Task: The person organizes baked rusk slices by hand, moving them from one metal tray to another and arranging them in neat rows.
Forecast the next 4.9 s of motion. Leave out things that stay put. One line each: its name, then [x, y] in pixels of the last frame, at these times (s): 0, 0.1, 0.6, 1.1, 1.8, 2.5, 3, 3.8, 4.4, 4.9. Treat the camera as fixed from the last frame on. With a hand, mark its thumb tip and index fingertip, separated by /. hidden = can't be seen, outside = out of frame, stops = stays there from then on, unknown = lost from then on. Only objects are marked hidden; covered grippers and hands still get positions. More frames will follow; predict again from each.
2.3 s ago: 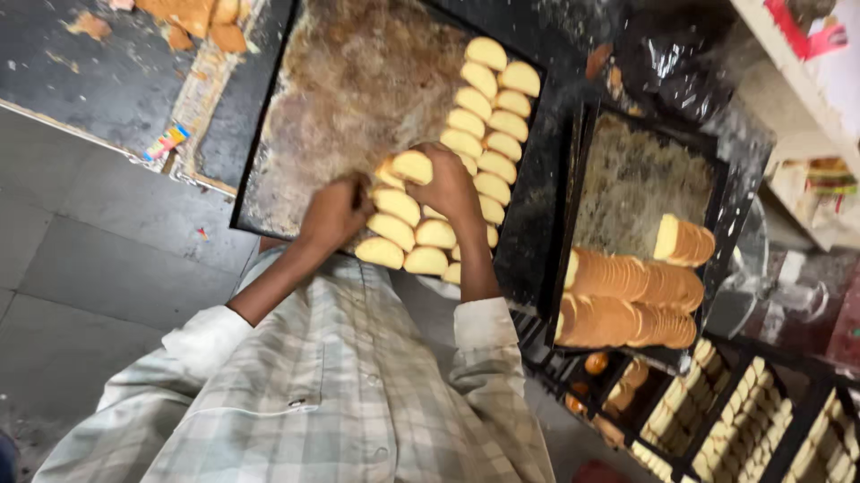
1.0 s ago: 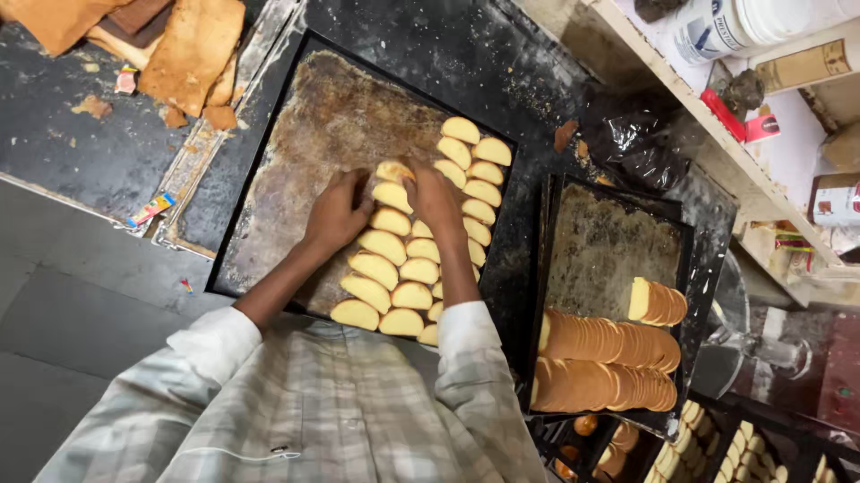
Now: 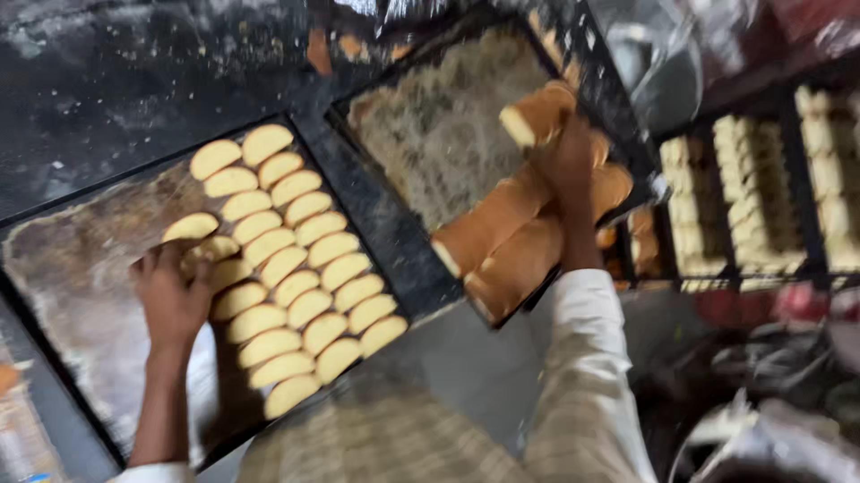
stack of rusk slices: [528, 121] [533, 123] [527, 132] [290, 198] [118, 190] [109, 163] [177, 331] [207, 399] [208, 385] [208, 385]
short stack of rusk slices: [559, 101] [559, 101] [559, 101] [559, 101] [559, 101] [559, 101] [559, 101] [559, 101] [559, 101] [538, 125]
left hand: [207, 260]/[198, 239] [212, 260]/[201, 240] [203, 275]/[188, 256] [171, 240]/[197, 227] [105, 208]/[75, 184] [130, 219]/[51, 198] [54, 266]/[36, 239] [197, 402]/[183, 376] [199, 398]/[178, 374] [214, 404]/[194, 378]
right hand: [527, 150]/[563, 114] [520, 145]/[558, 109] [518, 140]/[552, 121] [341, 221]/[317, 173] [146, 206]/[111, 175] [112, 179]/[100, 146] [186, 343]/[167, 316] [225, 393]/[201, 383] [242, 346]/[214, 349] [538, 142]/[552, 115]

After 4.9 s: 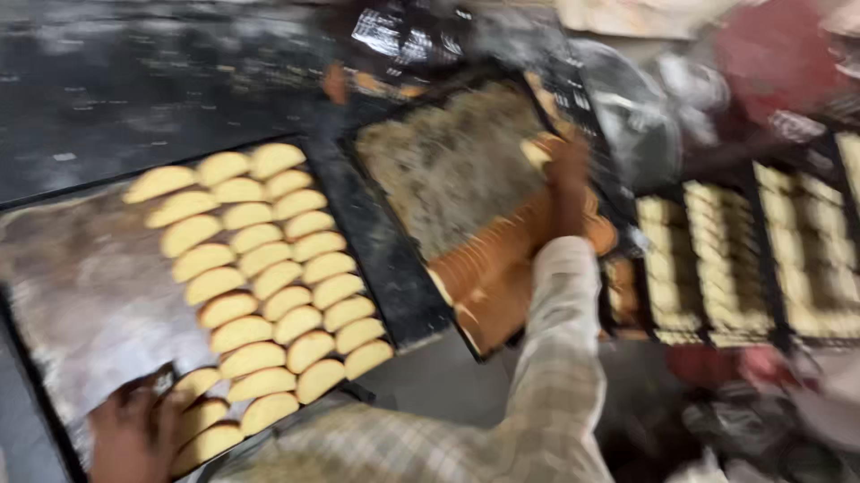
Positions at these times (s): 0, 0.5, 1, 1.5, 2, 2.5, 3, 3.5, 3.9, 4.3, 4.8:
short stack of rusk slices: [543, 152] [504, 146] [165, 398] [132, 383] [96, 339] [118, 257] [102, 258] [103, 250] [77, 250] [91, 281] [91, 281]
brown-crusted stack of rusk slices: [456, 272] [456, 272] [456, 272] [456, 272] [456, 272] [456, 272] [456, 272] [456, 272] [456, 272] [456, 272] [439, 278]
left hand: [191, 394]/[175, 366] [146, 375]/[128, 351] [104, 405]/[161, 356] [137, 390]/[119, 360] [120, 373]/[109, 343] [98, 375]/[38, 345] [122, 288]/[57, 282] [71, 279]/[59, 263] [53, 293]/[27, 272] [38, 302]/outside [38, 355]/[7, 337]
right hand: [542, 168]/[557, 143] [502, 147]/[514, 129] [149, 420]/[149, 357] [150, 383]/[111, 364] [110, 346]/[65, 326] [121, 268]/[100, 235] [114, 254]/[90, 216] [108, 261]/[93, 221] [82, 258]/[43, 240] [204, 279]/[195, 234] [423, 299]/[451, 258]

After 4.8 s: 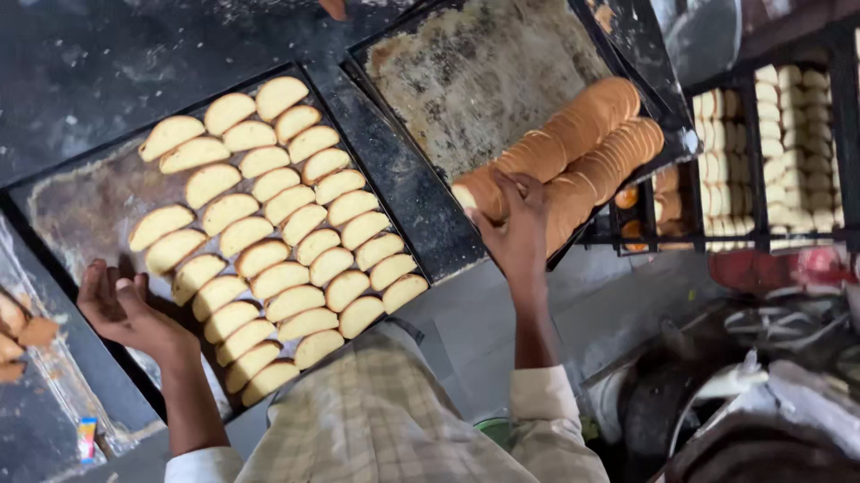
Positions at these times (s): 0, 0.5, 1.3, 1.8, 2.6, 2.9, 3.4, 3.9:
brown-crusted stack of rusk slices: [481, 195] [484, 170] [156, 253] [109, 176] [119, 148] [159, 146] [193, 418] [175, 400]
left hand: [126, 285]/[97, 270] [124, 322]/[114, 308] [50, 268]/[124, 221] [136, 224]/[108, 196] [97, 216]/[56, 194] [85, 220]/[71, 192] [106, 452]/[103, 428] [157, 450]/[110, 442]
right hand: [469, 214]/[495, 170] [466, 193]/[505, 150] [161, 265]/[153, 228] [108, 196]/[79, 160] [141, 165]/[98, 122] [144, 173]/[152, 140] [199, 437]/[151, 427] [184, 407]/[144, 394]

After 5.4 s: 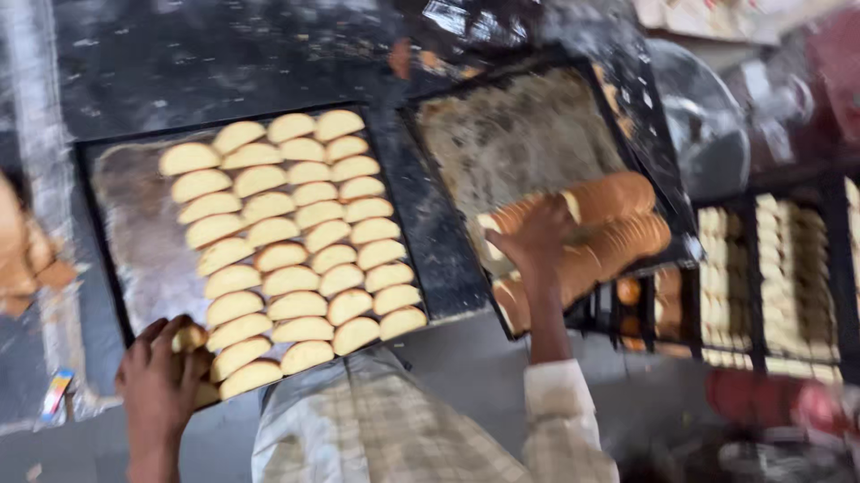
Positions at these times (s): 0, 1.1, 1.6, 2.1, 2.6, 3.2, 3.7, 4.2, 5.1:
thick stack of rusk slices: [527, 223] [271, 340] [266, 297] [306, 277] [284, 266] [317, 262] [211, 254] [152, 243] [137, 236]
left hand: [193, 355]/[179, 320] [198, 344]/[208, 304] [171, 331]/[142, 302] [167, 331]/[152, 299] [185, 321]/[149, 301] [166, 319]/[168, 297] [121, 335]/[107, 317] [91, 345]/[92, 334] [50, 380]/[53, 359]
right hand: [486, 233]/[553, 193] [278, 276]/[245, 267] [279, 273]/[245, 276] [287, 275]/[308, 240] [261, 272]/[282, 228] [312, 277]/[318, 247] [194, 273]/[187, 243] [153, 269]/[127, 241] [145, 252]/[95, 232]

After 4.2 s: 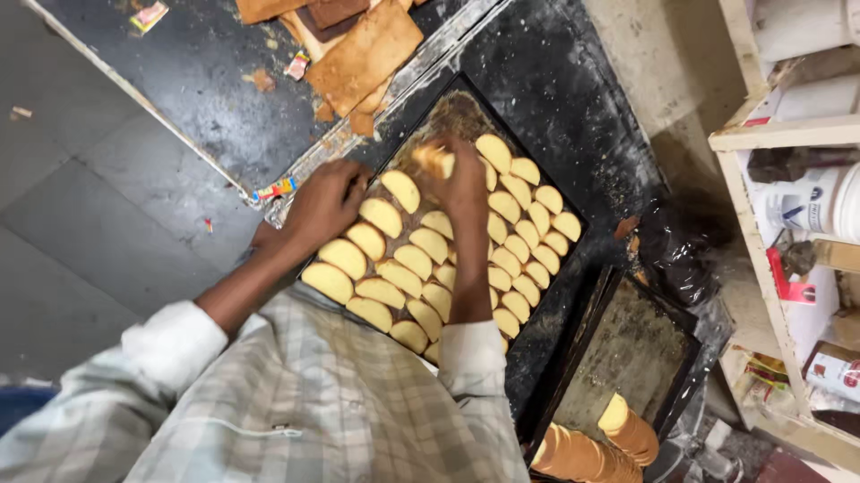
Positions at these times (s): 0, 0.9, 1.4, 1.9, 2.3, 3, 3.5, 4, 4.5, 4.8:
thick stack of rusk slices: [434, 161] [427, 145] [448, 124] [453, 113] [453, 113] [453, 113] [453, 113] hidden hidden hidden
half-moon rusk slice: hidden hidden hidden hidden [493, 271] [482, 89] [497, 100] [511, 88] [488, 82] [482, 77]
left hand: [360, 186]/[362, 177] [329, 182]/[339, 169] [320, 179]/[328, 167] [436, 144]/[445, 141] [441, 145]/[454, 130] [448, 168]/[457, 121] [455, 157]/[458, 118] [462, 144]/[479, 111] [461, 148]/[468, 109] [463, 151]/[471, 100]
right hand: [422, 177]/[435, 149] [427, 162]/[426, 123] [442, 136]/[448, 89] [529, 206]/[567, 180] [468, 285]/[500, 260] [467, 96]/[484, 69] [482, 107]/[500, 86] [495, 96]/[512, 97] [479, 89]/[500, 77] [479, 86]/[493, 76]

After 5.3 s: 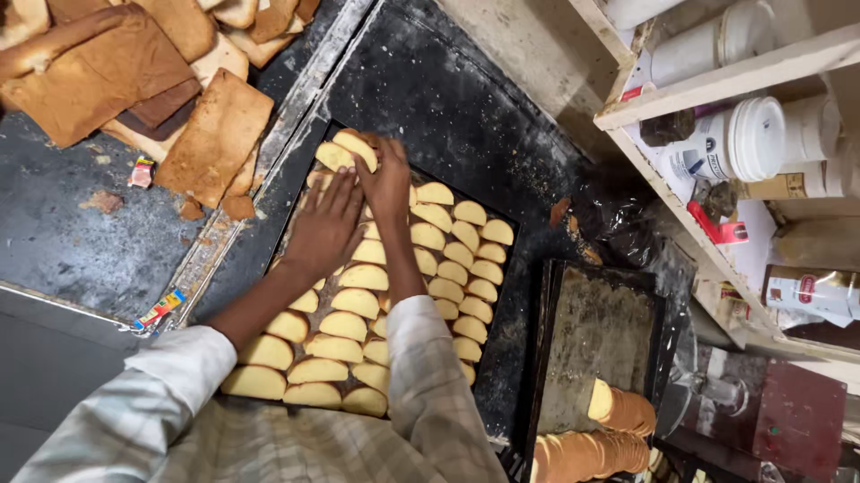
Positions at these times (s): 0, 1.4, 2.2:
half-moon rusk slice: [356, 148] [362, 163] [387, 160]
left hand: [363, 226]/[356, 187] [382, 235]/[371, 192] [283, 285]/[258, 262]
right hand: [353, 155]/[370, 136] [368, 170]/[371, 152] [456, 360]/[471, 370]

